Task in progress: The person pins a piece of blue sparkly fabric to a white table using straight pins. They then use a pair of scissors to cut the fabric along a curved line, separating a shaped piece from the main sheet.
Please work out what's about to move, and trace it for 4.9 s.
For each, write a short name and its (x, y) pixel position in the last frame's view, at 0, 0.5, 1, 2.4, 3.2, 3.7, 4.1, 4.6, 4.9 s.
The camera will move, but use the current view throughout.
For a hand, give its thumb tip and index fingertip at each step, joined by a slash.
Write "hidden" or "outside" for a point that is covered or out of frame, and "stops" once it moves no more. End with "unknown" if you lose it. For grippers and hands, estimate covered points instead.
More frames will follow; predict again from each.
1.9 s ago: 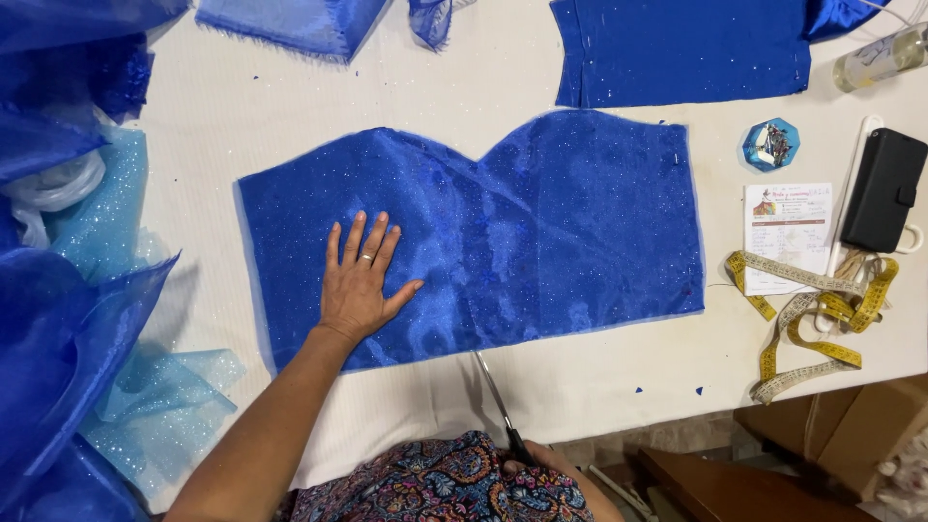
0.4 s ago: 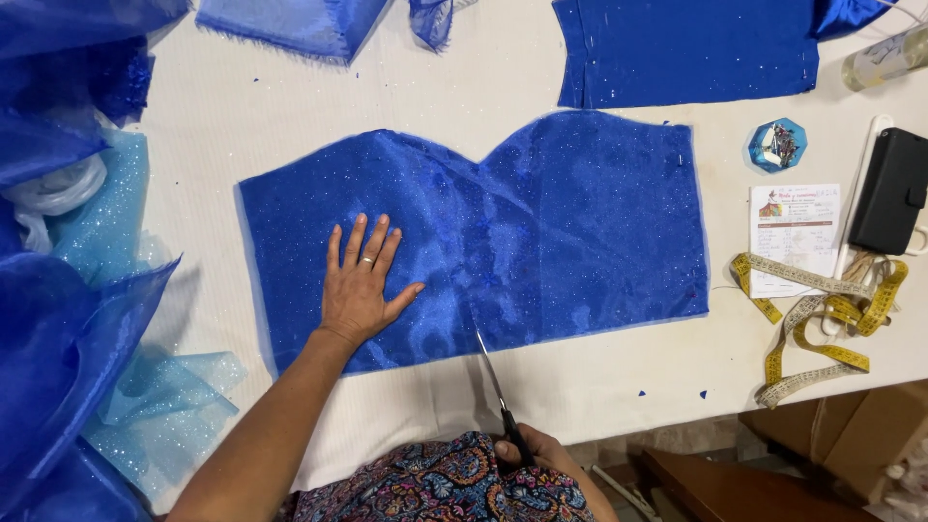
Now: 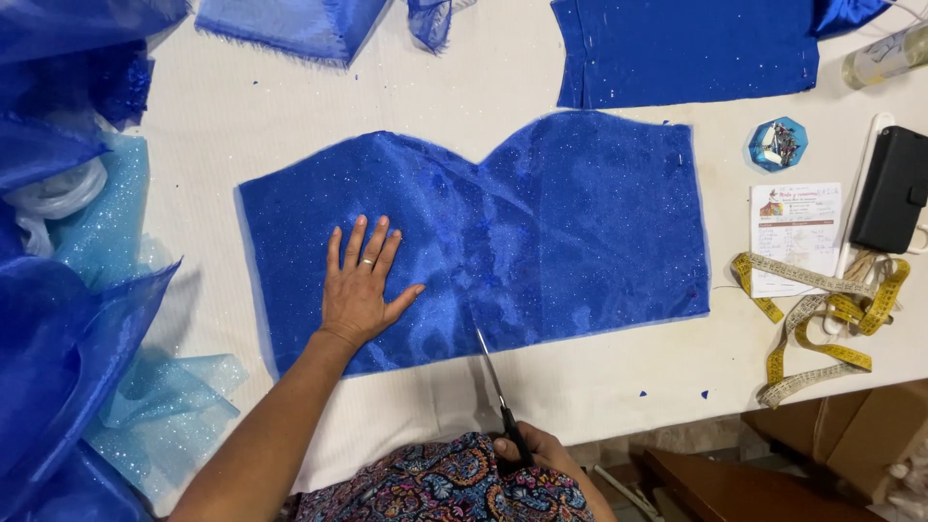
black-handled scissors: (502, 402) (502, 401) (500, 399) (498, 391) (495, 375) (493, 371) (489, 359) (487, 350) (486, 347)
right hand: (493, 436)/(486, 438) (492, 438)/(487, 440) (491, 437)/(487, 440) (489, 430)/(497, 438) (485, 412)/(490, 418) (485, 409)/(490, 419) (481, 395)/(491, 407) (478, 386)/(486, 396) (479, 384)/(488, 395)

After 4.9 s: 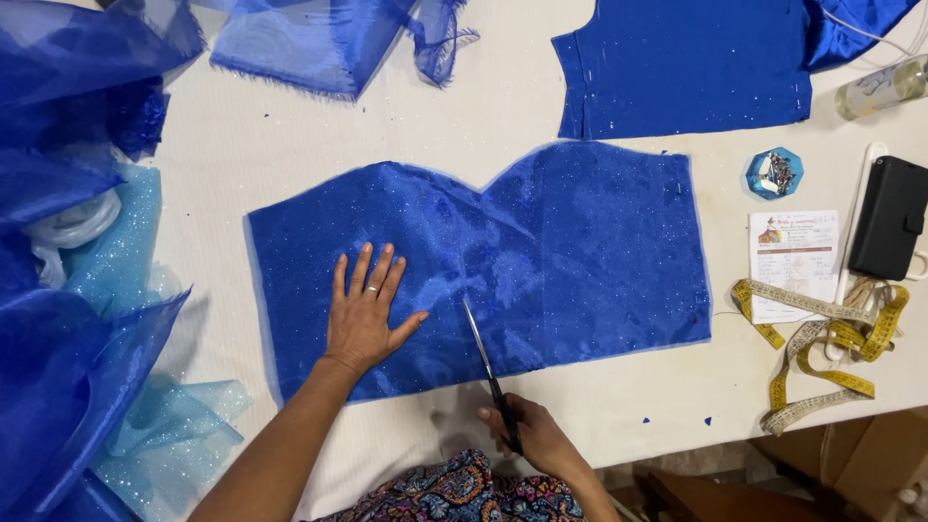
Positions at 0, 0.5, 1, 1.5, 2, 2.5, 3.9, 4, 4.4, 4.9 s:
black-handled scissors: (490, 374) (488, 366) (487, 361) (484, 353) (481, 345) (479, 342) (474, 322) (472, 317) (470, 311) (466, 301)
right hand: (483, 411)/(492, 422) (478, 401)/(487, 412) (475, 393)/(485, 405) (474, 388)/(478, 396) (469, 378)/(490, 387) (466, 374)/(485, 386) (461, 354)/(479, 368) (457, 348)/(479, 363) (457, 344)/(479, 361) (453, 331)/(474, 352)

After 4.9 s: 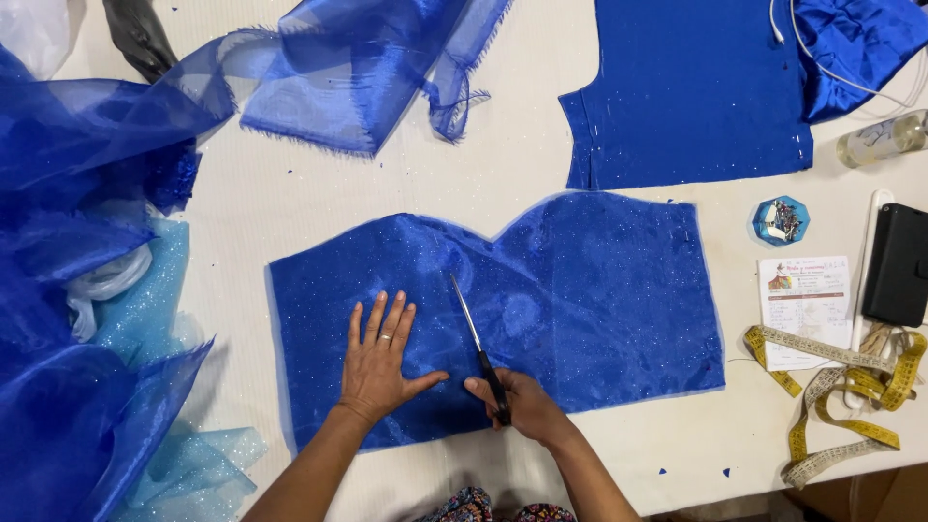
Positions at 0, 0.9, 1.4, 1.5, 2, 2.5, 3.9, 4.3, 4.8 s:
black-handled scissors: (480, 351) (473, 330) (468, 321) (468, 320) (467, 317) (466, 315) (461, 303) (459, 293) (457, 288)
left hand: (448, 377)/(412, 302) (447, 376)/(411, 302) (446, 375)/(410, 301) (446, 375)/(410, 301) (446, 371)/(410, 300) (421, 324)/(412, 279) (419, 327)/(410, 281) stops
right hand: (467, 382)/(488, 402) (457, 359)/(482, 378) (454, 350)/(478, 370) (452, 347)/(476, 370) (452, 345)/(475, 368) (450, 344)/(472, 365) (448, 332)/(471, 348) (439, 319)/(464, 346) (438, 313)/(461, 340)

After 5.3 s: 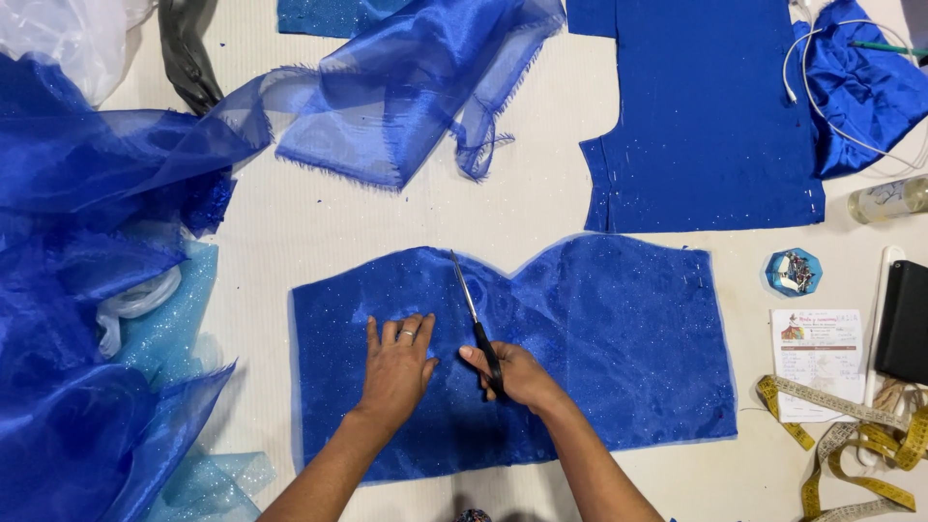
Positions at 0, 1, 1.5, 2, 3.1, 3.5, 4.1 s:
black-handled scissors: (477, 323) (473, 317) (472, 315) (459, 356) outside outside (567, 519)
left hand: (431, 361)/(430, 318) (430, 360)/(430, 319) (430, 362)/(430, 319) (436, 362)/(431, 316) (316, 393)/(283, 392) (313, 402)/(309, 409) (304, 390)/(293, 397)
right hand: (457, 348)/(478, 375) (452, 343)/(474, 369) (453, 343)/(473, 369) (444, 401)/(464, 408) outside outside outside

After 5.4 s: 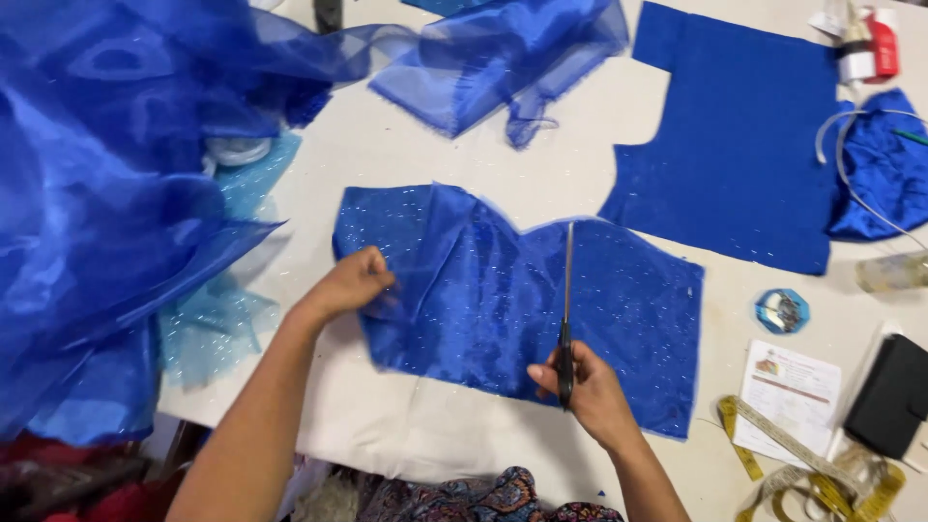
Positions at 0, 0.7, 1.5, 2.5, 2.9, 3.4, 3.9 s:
black-handled scissors: (566, 322) (439, 409) (431, 412) stops
left hand: (392, 276)/(383, 275) (319, 328)/(309, 310) (318, 329)/(316, 311) (336, 312)/(333, 282) (355, 305)/(352, 267) (321, 315)/(320, 288) (330, 298)/(325, 279)
right hand: (532, 370)/(550, 366) (476, 423)/(468, 419) (335, 339)/(344, 337) (653, 460)/(654, 466) (667, 476)/(664, 482) (664, 477)/(662, 480) (656, 471)/(663, 475)

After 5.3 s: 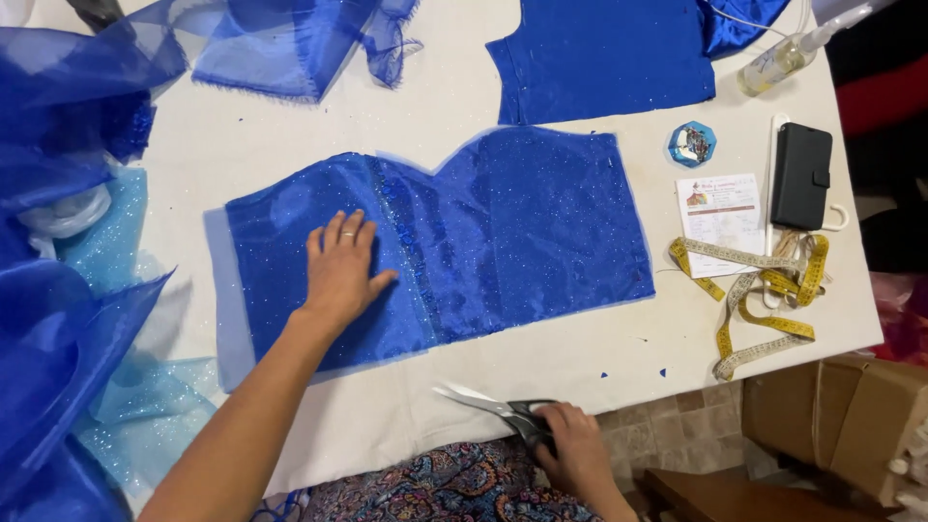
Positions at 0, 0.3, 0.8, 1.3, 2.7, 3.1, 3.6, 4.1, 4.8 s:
black-handled scissors: (505, 410) (536, 427) (519, 429) (515, 423) (528, 240) (551, 223) (554, 222) (571, 227) (596, 268)
left hand: (397, 275)/(372, 222) (444, 294)/(423, 206) (458, 310)/(447, 210) (458, 312)/(448, 214) (481, 290)/(474, 221) (491, 270)/(475, 202) (539, 199)/(527, 168) (540, 225)/(535, 194) (490, 273)/(480, 195)
right hand: (538, 444)/(536, 413) (557, 448)/(561, 449) (515, 465)/(517, 464) (512, 456)/(509, 450) (554, 277)/(553, 255) (573, 265)/(573, 240) (577, 262)/(575, 239) (584, 265)/(585, 245) (580, 291)/(592, 291)

